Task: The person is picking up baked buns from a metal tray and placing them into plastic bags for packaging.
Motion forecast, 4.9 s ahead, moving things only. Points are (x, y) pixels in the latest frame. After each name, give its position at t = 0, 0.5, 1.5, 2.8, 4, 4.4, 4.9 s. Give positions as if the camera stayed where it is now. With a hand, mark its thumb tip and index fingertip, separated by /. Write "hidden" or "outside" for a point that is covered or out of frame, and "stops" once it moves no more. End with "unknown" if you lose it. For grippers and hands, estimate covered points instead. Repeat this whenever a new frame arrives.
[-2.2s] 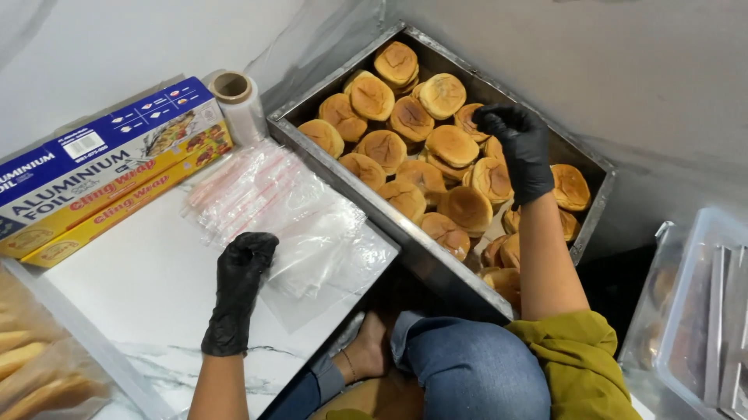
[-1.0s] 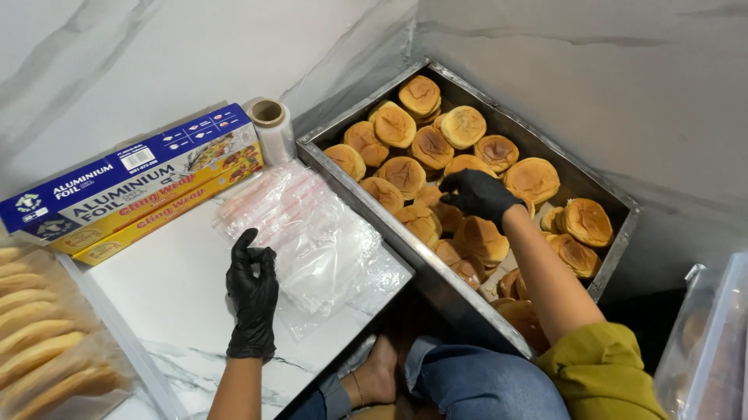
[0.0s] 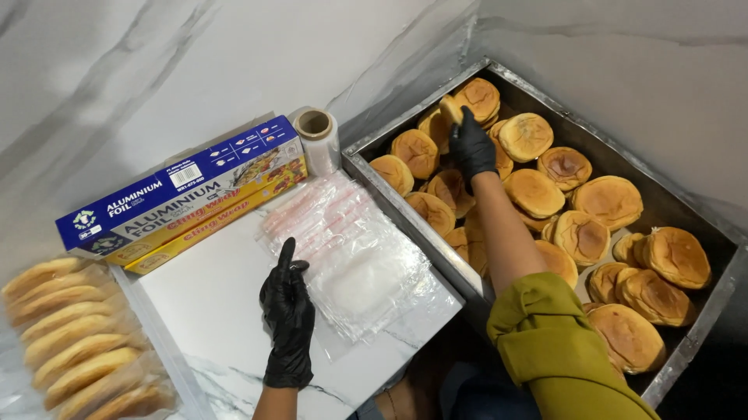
round golden baked bun: (451, 112) (441, 125) (339, 293) (350, 303) (356, 297) (348, 307) (353, 306)
left hand: (290, 273)/(291, 247) (320, 276)/(293, 244) (348, 291)/(341, 262) (352, 284)/(355, 269) (347, 273)/(342, 263) (349, 283)/(350, 265) (370, 294)/(356, 268)
right hand: (454, 127)/(462, 106) (460, 140)/(463, 113) (401, 268)/(373, 234) (373, 300)/(373, 248) (391, 272)/(384, 245) (365, 338)/(344, 286) (368, 348)/(349, 287)

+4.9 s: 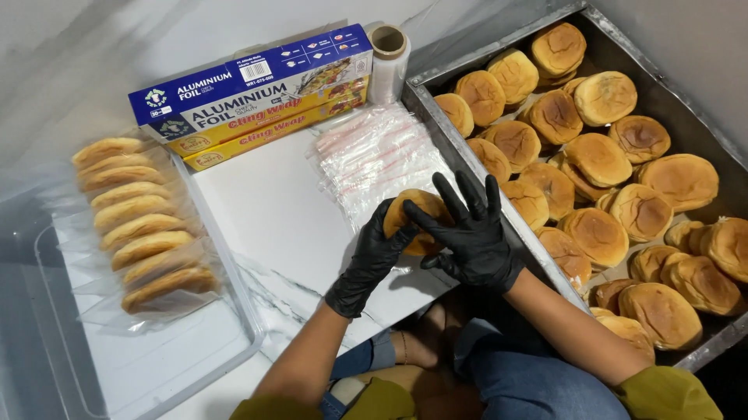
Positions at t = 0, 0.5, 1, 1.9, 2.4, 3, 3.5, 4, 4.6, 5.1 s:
round golden baked bun: (417, 222) (419, 220) (417, 221) (418, 220) (414, 215) (406, 211) (408, 213) (420, 219) stops
left hand: (420, 222)/(409, 197) (423, 220)/(410, 194) (405, 213)/(407, 196) (397, 211)/(402, 195) (391, 198)/(389, 186) (389, 193)/(381, 184) (383, 180)/(377, 180) (419, 223)/(410, 186) (429, 232)/(420, 195) (426, 223)/(416, 186)
right hand: (418, 268)/(408, 208) (426, 234)/(435, 176) (416, 253)/(412, 218) (418, 249)/(409, 229) (452, 219)/(452, 231) (427, 232)/(419, 225) (452, 208)/(445, 199) (417, 251)/(404, 216) (418, 243)/(414, 198) (436, 220)/(433, 177)

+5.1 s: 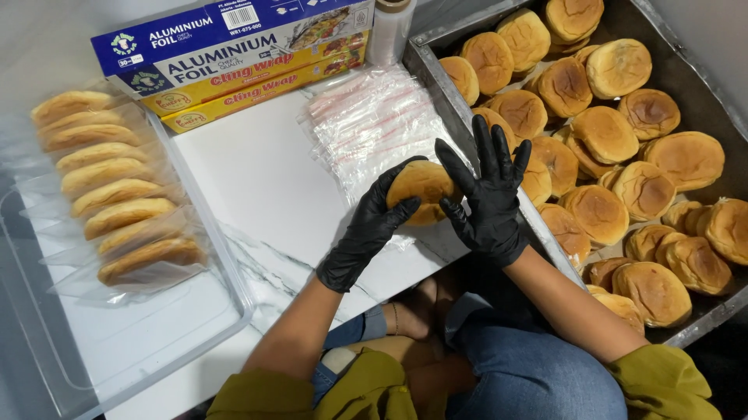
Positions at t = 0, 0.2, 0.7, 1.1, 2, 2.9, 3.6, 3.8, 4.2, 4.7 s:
round golden baked bun: (422, 192) (420, 191) (410, 179) (414, 180) (420, 185) (416, 184) (425, 185) stops
left hand: (425, 195)/(416, 155) (422, 194)/(414, 155) (398, 173)/(391, 151) (407, 178)/(397, 153) (414, 182)/(405, 154) (403, 178)/(399, 156) (422, 193)/(413, 156) (425, 199)/(420, 161) (420, 189)/(411, 155) (418, 197)/(422, 164)
right hand: (437, 192)/(436, 145) (446, 189)/(439, 146) (464, 173)/(456, 142) (443, 184)/(442, 158) (436, 190)/(448, 166) (435, 205)/(440, 151) (442, 194)/(444, 148) (449, 204)/(444, 150) (443, 192)/(445, 149) (463, 200)/(449, 156)

